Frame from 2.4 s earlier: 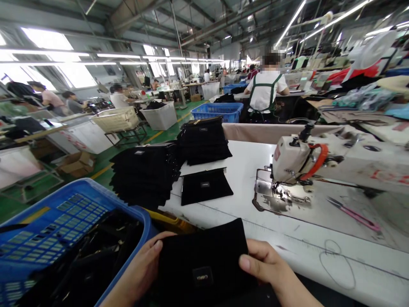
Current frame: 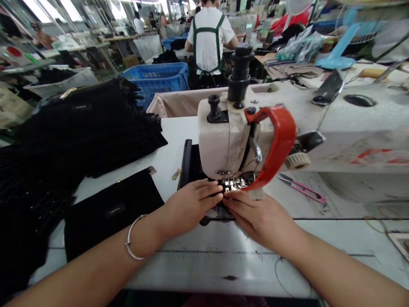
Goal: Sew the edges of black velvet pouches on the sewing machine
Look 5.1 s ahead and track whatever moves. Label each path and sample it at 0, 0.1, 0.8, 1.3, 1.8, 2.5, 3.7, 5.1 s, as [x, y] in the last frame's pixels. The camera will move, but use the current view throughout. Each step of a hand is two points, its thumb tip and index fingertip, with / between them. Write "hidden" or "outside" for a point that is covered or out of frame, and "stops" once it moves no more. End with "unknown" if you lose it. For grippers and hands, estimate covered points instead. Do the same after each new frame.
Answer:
pink thread snips: [304, 188] [304, 188] [300, 184] [247, 203] [242, 202] [275, 195] [285, 197] [285, 197]
left hand: [211, 205]/[224, 199] [211, 205]/[224, 199] [226, 206]/[221, 200] [219, 198]/[218, 199] [220, 196]/[222, 201] [217, 196]/[216, 203] [216, 198]/[219, 198] [216, 187]/[225, 186]
right hand: [234, 210]/[222, 203] [235, 210]/[222, 203] [301, 188]/[299, 179] [239, 208]/[240, 197] [233, 204]/[234, 199] [265, 197]/[265, 192] [237, 214]/[223, 208] [235, 207]/[225, 194]

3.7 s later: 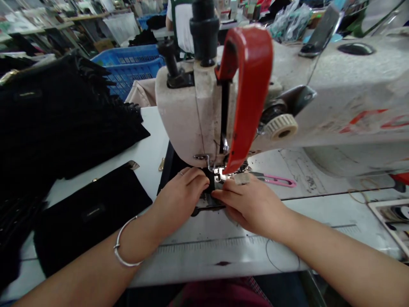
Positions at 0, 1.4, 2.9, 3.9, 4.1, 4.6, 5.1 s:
black velvet pouch: [180, 167] [183, 164] [172, 197] [175, 199] [175, 200] [175, 196] [174, 178]
left hand: [205, 188]/[209, 187] [205, 177]/[214, 174] unknown
right hand: [227, 201]/[213, 197] [225, 195]/[215, 182] [226, 205]/[210, 197] [233, 203]/[220, 203] [234, 205]/[223, 206] [232, 205]/[216, 200] [231, 199]/[215, 184]

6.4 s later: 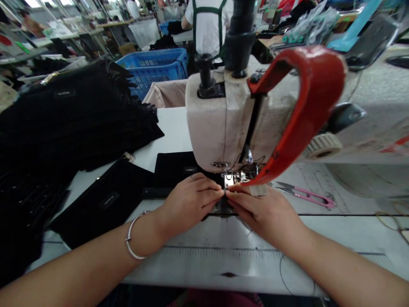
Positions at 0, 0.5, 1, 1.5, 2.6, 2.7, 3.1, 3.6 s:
black velvet pouch: [185, 177] [185, 168] [186, 166] [185, 166] [185, 164] [187, 173] [186, 197] [134, 238]
left hand: [222, 198]/[226, 195] [222, 187]/[223, 186] [221, 183]/[223, 183] [220, 183]/[223, 182] [215, 202]/[217, 202] [203, 214]/[208, 228] [186, 229]/[178, 202] outside/[120, 249]
right hand: [234, 201]/[226, 197] [235, 191]/[229, 188] [235, 189]/[228, 184] [235, 189]/[226, 184] [232, 187]/[224, 184] [229, 197]/[222, 194] [245, 240]/[235, 235] [309, 200]/[302, 193]

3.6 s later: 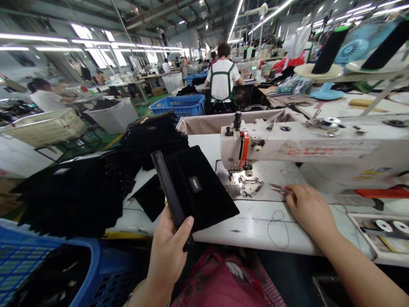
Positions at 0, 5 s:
pink thread snips: [287, 192] [310, 225]
right hand: [290, 195]/[287, 192] [296, 219]/[297, 217]

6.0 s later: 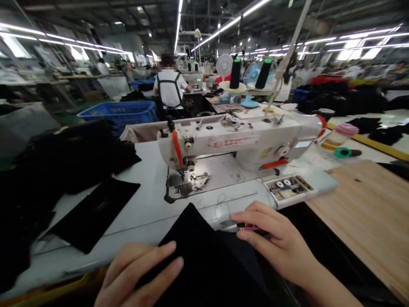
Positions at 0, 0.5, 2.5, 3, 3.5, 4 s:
black velvet pouch: [195, 269] [192, 257] hidden hidden hidden hidden
black velvet pouch: [97, 211] [97, 211] [97, 211] [99, 211] [138, 233] [192, 259]
pink thread snips: [243, 227] [229, 222] hidden [247, 178] stops
left hand: [160, 290]/[178, 264] [160, 276]/[180, 256] outside [79, 230]/[93, 211] [129, 226]/[129, 214] [171, 256]/[168, 238]
right hand: [242, 232]/[233, 218] [231, 226]/[220, 214] unknown

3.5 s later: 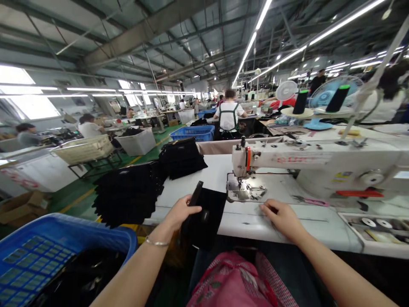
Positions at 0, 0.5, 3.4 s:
black velvet pouch: [204, 217] [254, 244] [221, 196]
left hand: [203, 207]/[201, 200] [242, 229]/[237, 218] [238, 174]/[240, 174]
right hand: [258, 207]/[262, 214] [278, 235]/[276, 231] [241, 193]/[235, 190]

